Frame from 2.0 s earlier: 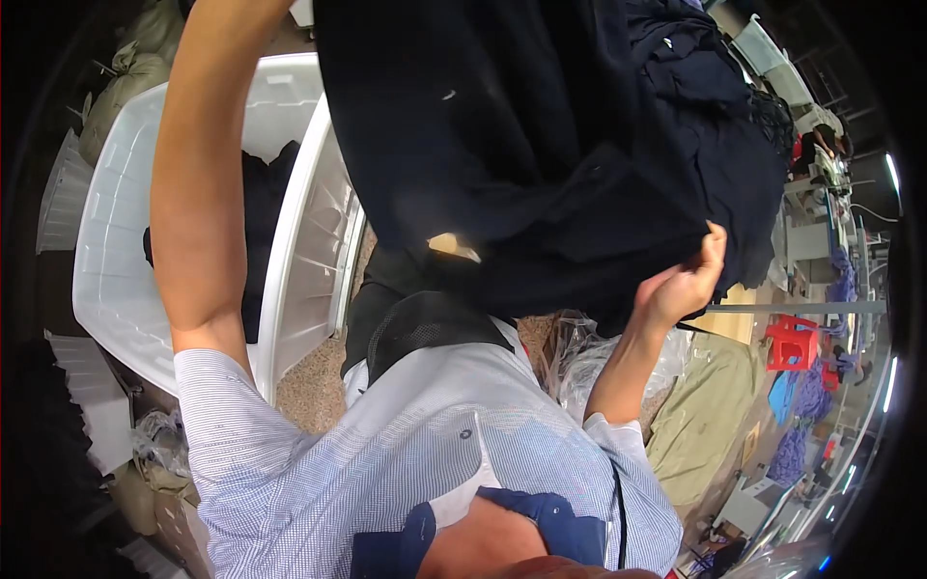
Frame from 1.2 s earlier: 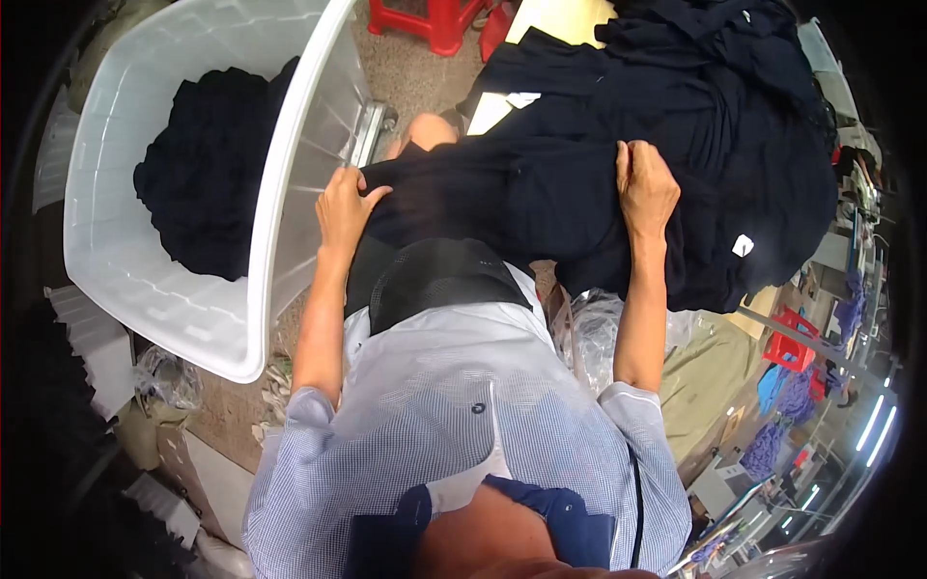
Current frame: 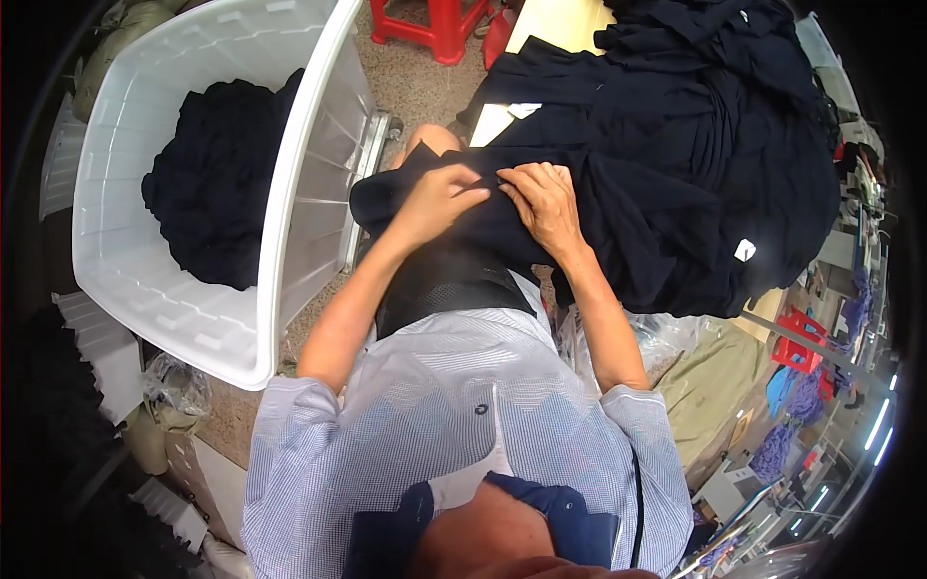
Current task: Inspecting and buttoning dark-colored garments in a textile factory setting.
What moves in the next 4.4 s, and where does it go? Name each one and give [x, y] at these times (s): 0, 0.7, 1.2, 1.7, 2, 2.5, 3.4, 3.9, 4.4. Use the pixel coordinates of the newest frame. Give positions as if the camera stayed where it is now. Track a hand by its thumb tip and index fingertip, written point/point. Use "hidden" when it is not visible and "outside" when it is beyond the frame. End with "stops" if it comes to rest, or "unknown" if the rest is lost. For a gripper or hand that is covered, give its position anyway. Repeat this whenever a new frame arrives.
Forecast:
dark navy buttoned shirt: [558, 198] [575, 205] [592, 208] [592, 207] [589, 203] [585, 204] stops
left hand: [479, 191]/[476, 185] [509, 173]/[509, 168] [506, 178]/[508, 172] [500, 174]/[498, 166] [496, 176]/[497, 166] [491, 176]/[494, 165] [491, 184]/[492, 171] [492, 183]/[495, 172] [493, 176]/[495, 167]

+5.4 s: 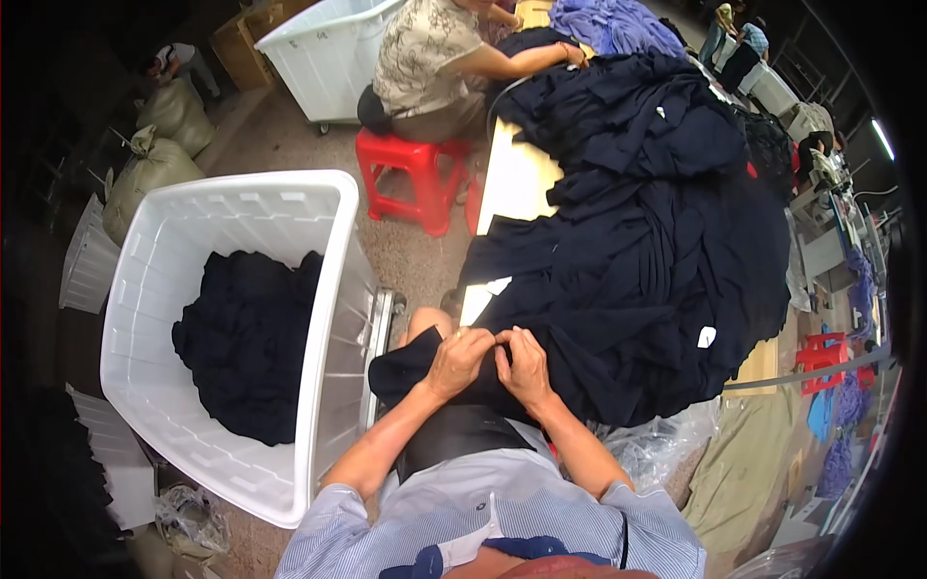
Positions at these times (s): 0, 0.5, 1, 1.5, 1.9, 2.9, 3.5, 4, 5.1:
left hand: [485, 348]/[492, 339] [483, 345]/[484, 340] [483, 347]/[477, 342] [480, 353]/[475, 348] [478, 343]/[476, 336] stops
right hand: [501, 347]/[501, 340] [517, 338]/[513, 332] [520, 338]/[511, 330] [524, 343]/[514, 336] [523, 339]/[513, 330] [490, 360]/[479, 352] [483, 357]/[476, 352] [481, 352]/[479, 349] [483, 352]/[486, 352]

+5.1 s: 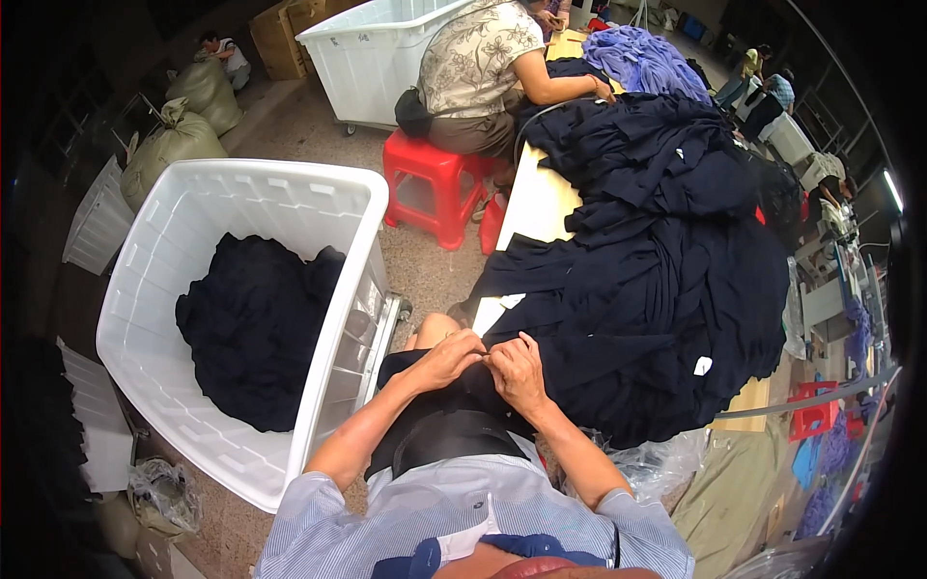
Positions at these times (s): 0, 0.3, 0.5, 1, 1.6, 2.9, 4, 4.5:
left hand: [479, 360]/[481, 350] [480, 360]/[482, 351] [478, 357]/[478, 351] [477, 357]/[480, 351] [474, 357]/[476, 351] [460, 353]/[455, 345] [451, 360]/[451, 354] [447, 358]/[446, 351]
right hand: [489, 362]/[492, 363] [490, 361]/[492, 361] [491, 359]/[492, 360] [492, 358]/[493, 355] [506, 357]/[501, 346] [469, 371]/[463, 360] [465, 382]/[457, 372] [462, 374]/[455, 365]

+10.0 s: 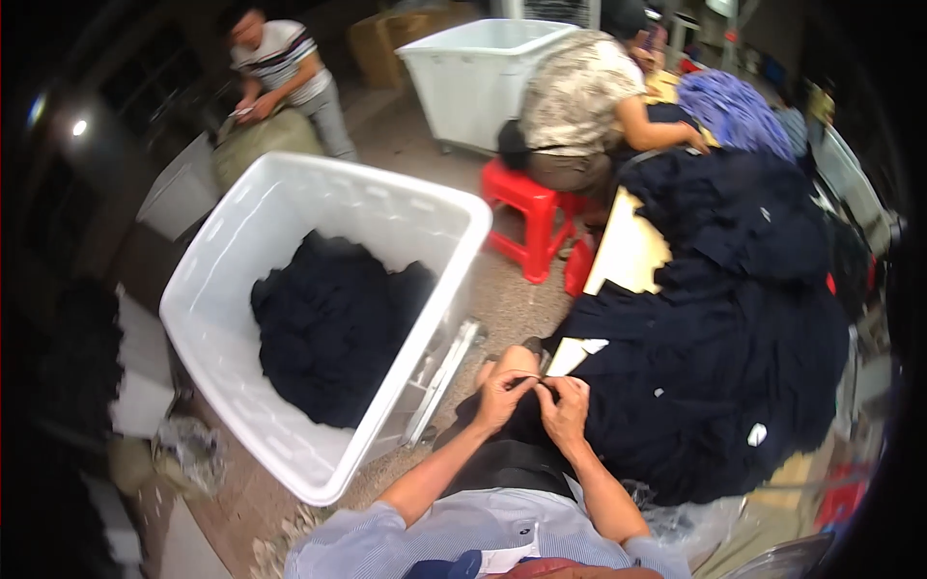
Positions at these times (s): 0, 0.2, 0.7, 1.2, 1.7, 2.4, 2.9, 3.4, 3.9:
dark navy buttoned shirt: [608, 418] [615, 416] [617, 429] [619, 431] [609, 430] [568, 413] [599, 417] [462, 415] [337, 286]
left hand: [533, 381]/[534, 376] [540, 380]/[538, 374] [543, 396]/[542, 389] [516, 404]/[522, 402] [497, 399]/[490, 400] [414, 357]/[396, 354] [491, 439]/[483, 349] [194, 389]/[226, 327] [593, 153]/[544, 125]
right hand: [537, 388]/[544, 387] [545, 384]/[551, 385] [550, 392]/[555, 390] [558, 419]/[556, 403] [575, 421]/[580, 417] [575, 434]/[572, 420] [605, 420]/[596, 397] [541, 447]/[546, 434] [638, 397]/[646, 388]

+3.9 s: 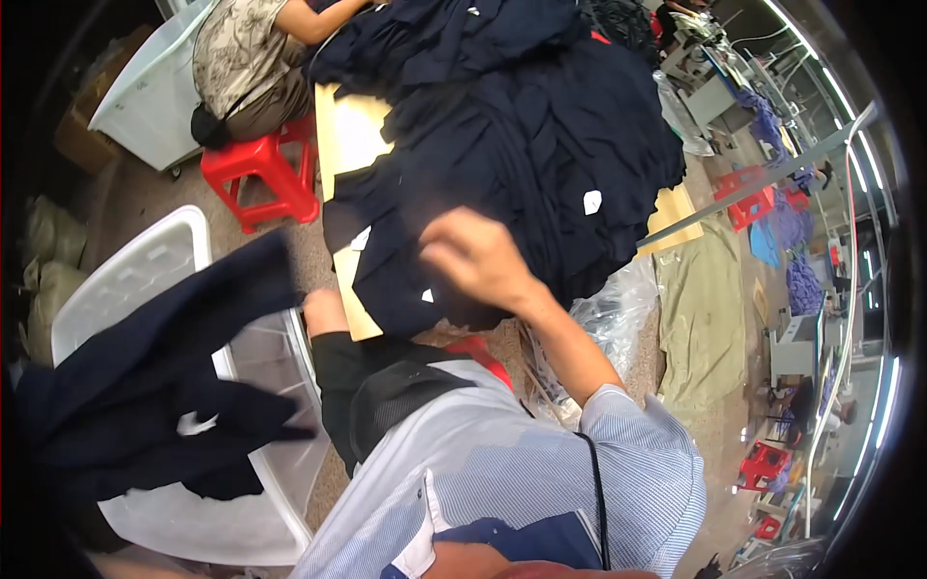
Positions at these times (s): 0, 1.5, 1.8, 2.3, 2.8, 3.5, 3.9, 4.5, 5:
dark navy buttoned shirt: [145, 384] [178, 411] stops
dark navy buttoned shirt: [500, 195] [473, 214] [462, 226] [519, 216] [494, 218] [462, 105] [422, 131] [471, 221] [460, 216]
left hand: [223, 81]/[173, 97] [370, 254]/[374, 237] [356, 319]/[363, 306] [445, 243]/[407, 168] [312, 225]/[302, 234] [166, 31]/[189, 11] [99, 147]/[112, 128] [335, 278]/[309, 271] [359, 311]/[341, 304]
right hand: [430, 255]/[432, 241] [479, 237]/[486, 203] [532, 179]/[522, 150] [653, 179]/[632, 136] [657, 126]/[632, 100] outside outside [451, 129]/[422, 109] [404, 293]/[397, 279]

